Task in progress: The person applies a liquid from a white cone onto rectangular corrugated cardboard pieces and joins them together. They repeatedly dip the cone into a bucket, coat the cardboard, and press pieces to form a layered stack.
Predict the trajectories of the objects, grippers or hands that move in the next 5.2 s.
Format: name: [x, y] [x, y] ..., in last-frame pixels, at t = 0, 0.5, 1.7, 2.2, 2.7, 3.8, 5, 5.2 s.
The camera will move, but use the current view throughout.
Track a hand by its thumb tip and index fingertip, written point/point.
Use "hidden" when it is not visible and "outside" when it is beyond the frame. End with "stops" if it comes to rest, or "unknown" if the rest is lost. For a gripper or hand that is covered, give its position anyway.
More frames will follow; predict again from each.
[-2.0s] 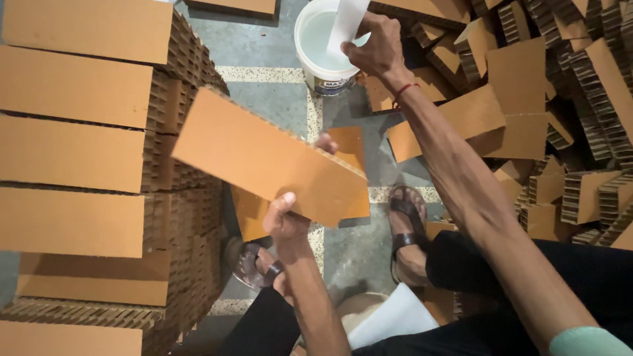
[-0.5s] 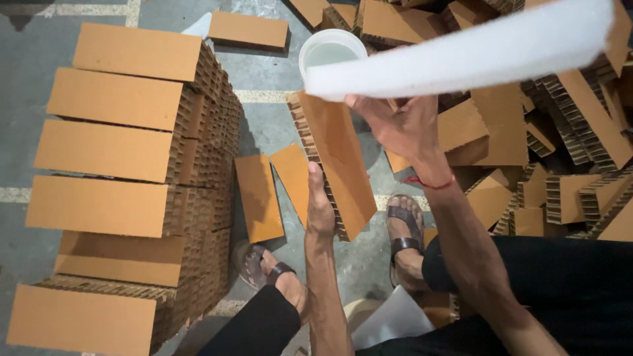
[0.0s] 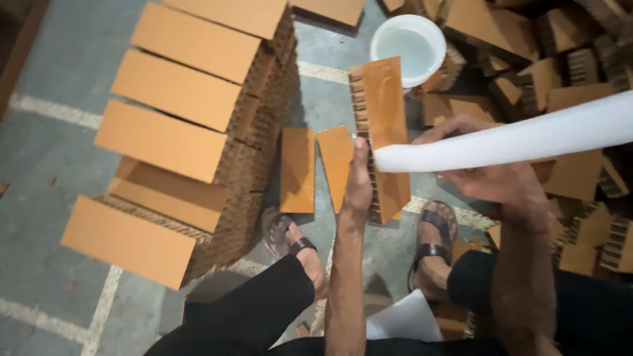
white foam strip: [504, 144] [502, 62] [511, 73] [422, 19] [427, 13] [546, 58] [485, 58] [457, 117]
rectangular honeycomb cardboard piece: [382, 138] [390, 142] [339, 128] [343, 138] [347, 138] [367, 134] [363, 133] [356, 133]
left hand: [357, 143]/[390, 139] [362, 142]/[401, 149] [314, 144]/[345, 130] [317, 144]/[343, 134] [317, 142]/[350, 134] [339, 144]/[368, 134] [326, 138]/[363, 129] [320, 138]/[357, 128]
right hand: [430, 173]/[424, 148] [445, 91]/[456, 78] [431, 134]/[427, 100] [403, 50]/[406, 33] [431, 6]/[443, 10] [449, 70]/[459, 61] [404, 88]/[400, 67] [388, 139]/[372, 123]

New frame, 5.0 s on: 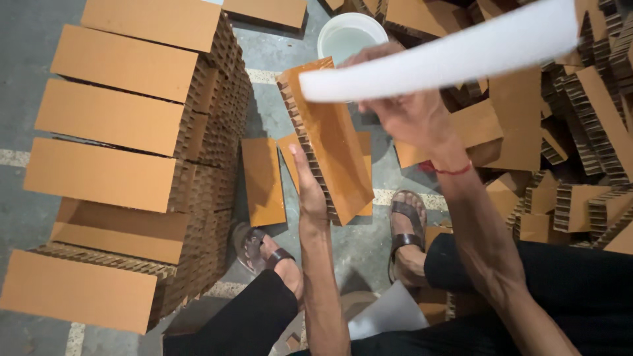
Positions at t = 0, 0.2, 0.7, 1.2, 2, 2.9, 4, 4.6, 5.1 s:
white foam strip: [435, 61] [416, 121] [460, 96] [399, 169] [481, 58] [433, 130] [433, 114] [457, 117] [468, 130]
rectangular honeycomb cardboard piece: [327, 140] [320, 142] [310, 137] [285, 137] [309, 137] [288, 134] [258, 139] [241, 150] [233, 154]
left hand: [291, 150]/[328, 136] [284, 151]/[321, 135] [276, 150]/[314, 127] [253, 150]/[292, 125] [274, 155]/[308, 131] [257, 164]/[283, 137] [233, 182]/[253, 140] [258, 196]/[222, 179] [221, 199]/[225, 152]
right hand: [360, 96]/[353, 76] [352, 148]/[333, 135] [376, 143]/[362, 127] [384, 210]/[359, 200] [385, 103]/[378, 85] [381, 168]/[359, 143] [347, 155]/[354, 135] [368, 167]/[371, 150] [382, 178]/[385, 159]

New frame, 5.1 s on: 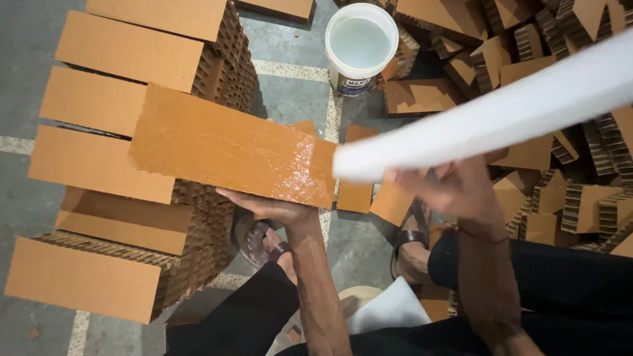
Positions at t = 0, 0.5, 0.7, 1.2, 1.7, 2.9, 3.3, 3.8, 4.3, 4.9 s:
white foam strip: [480, 126] [453, 146] [469, 172] [467, 67] [429, 21] [454, 132] [436, 69] [429, 150] [514, 87] [348, 94]
rectangular honeycomb cardboard piece: [235, 148] [251, 141] [266, 137] [310, 129] [340, 145] [307, 123] [308, 130] [264, 139] [246, 138] [215, 140]
left hand: [224, 195]/[228, 146] [279, 184]/[232, 183] [251, 186]/[255, 153] [281, 164]/[303, 133] [308, 154]/[343, 136] [281, 155]/[309, 127] [277, 156]/[299, 127] [236, 167]/[254, 135] [227, 176]/[234, 146] [196, 185]/[230, 143]
right hand: [387, 175]/[391, 155] [372, 211]/[367, 186] [377, 190]/[370, 166] [362, 98]/[360, 78] [343, 78]/[348, 61] [398, 178]/[375, 162] [334, 104]/[320, 83] [394, 191]/[368, 175] [455, 87]/[453, 58] [343, 97]/[346, 81]

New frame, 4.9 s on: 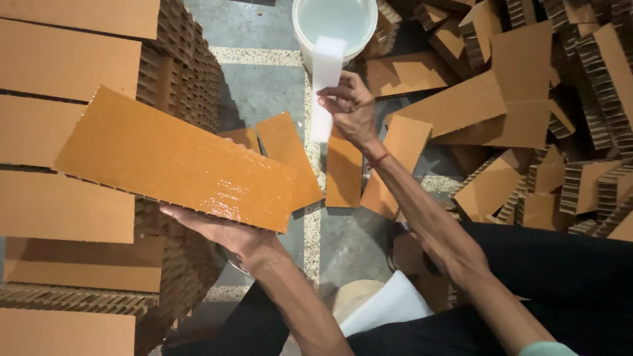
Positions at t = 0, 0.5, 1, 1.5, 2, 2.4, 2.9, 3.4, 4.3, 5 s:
rectangular honeycomb cardboard piece: [178, 160] [185, 157] [191, 141] [292, 139] [299, 142] [304, 149] [348, 148] [357, 149] [358, 157] [355, 157]
rectangular honeycomb cardboard piece: [398, 163] [398, 163] [398, 157] [438, 141] [505, 160] [454, 149] [411, 149] [394, 148] [393, 154] [390, 154]
left hand: [162, 214]/[196, 161] [167, 208]/[194, 151] [179, 200]/[191, 142] [262, 163]/[297, 141] [261, 176]/[293, 132] [273, 171]/[305, 144] [333, 153]/[368, 144] [342, 157]/[369, 147] stops
right hand: [319, 92]/[320, 75] [316, 91]/[322, 77] [408, 126]/[438, 115] [438, 147]/[439, 126] [565, 167]/[499, 112] [490, 134]/[434, 128] [399, 178]/[406, 119] [393, 171]/[394, 122] [393, 176]/[390, 129] [388, 174]/[387, 128]

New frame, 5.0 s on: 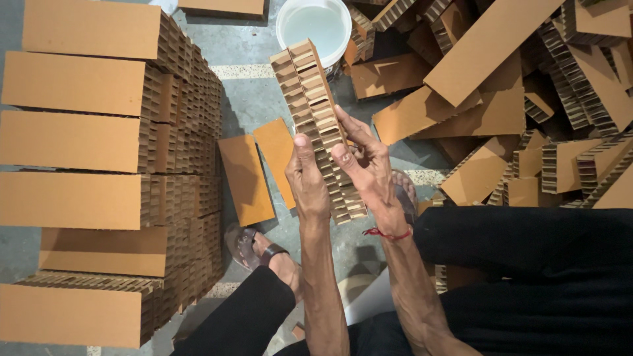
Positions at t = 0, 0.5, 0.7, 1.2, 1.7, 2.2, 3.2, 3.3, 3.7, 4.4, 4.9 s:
rectangular honeycomb cardboard piece: [310, 138] [308, 138] [308, 138] [320, 140] [315, 145] [327, 147] [326, 149] [325, 149] [326, 149] [326, 150] [298, 126]
rectangular honeycomb cardboard piece: [330, 131] [328, 131] [328, 131] [339, 131] [339, 137] [352, 141] [351, 144] [351, 144] [351, 145] [348, 143] [320, 122]
left hand: [298, 138]/[325, 129] [297, 140]/[324, 131] [296, 139]/[323, 129] [297, 140]/[281, 107] [320, 140]/[286, 105] [339, 143]/[301, 105] [337, 145]/[301, 109] [337, 145]/[301, 110] [338, 145]/[302, 110] [335, 142]/[302, 109] [338, 137]/[291, 120]
right hand: [334, 149]/[337, 111] [332, 150]/[335, 113] [332, 151]/[335, 112] [347, 155]/[337, 105] [347, 163]/[337, 104] [352, 145]/[345, 103] [347, 149]/[345, 106] [345, 148]/[344, 105] [346, 148]/[343, 105] [339, 150]/[339, 104] [324, 164]/[332, 112]

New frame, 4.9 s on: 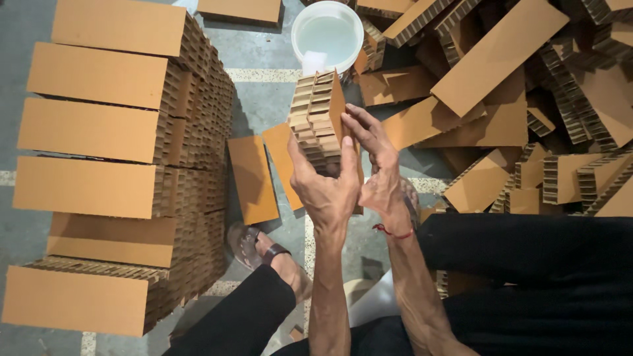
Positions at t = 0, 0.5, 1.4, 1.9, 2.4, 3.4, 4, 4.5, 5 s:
rectangular honeycomb cardboard piece: [309, 127] [307, 128] [299, 134] [284, 124] [285, 126] [290, 126] [290, 126] stops
rectangular honeycomb cardboard piece: [330, 123] [329, 124] [304, 115] [290, 105] [291, 106] [294, 107] stops
left hand: [348, 138]/[302, 120] [344, 139]/[307, 125] [274, 112]/[271, 105] [248, 99]/[252, 93] [251, 99]/[257, 96] [256, 102]/[265, 100] [258, 103]/[271, 104] [257, 106]/[267, 101] [258, 109]/[261, 102]
right hand: [332, 165]/[342, 114] [330, 170]/[342, 117] [382, 138]/[398, 98] [365, 129]/[348, 115] [355, 131]/[342, 119] [353, 141]/[343, 124] [353, 140]/[342, 124] [353, 140]/[340, 130] [350, 141]/[336, 131]

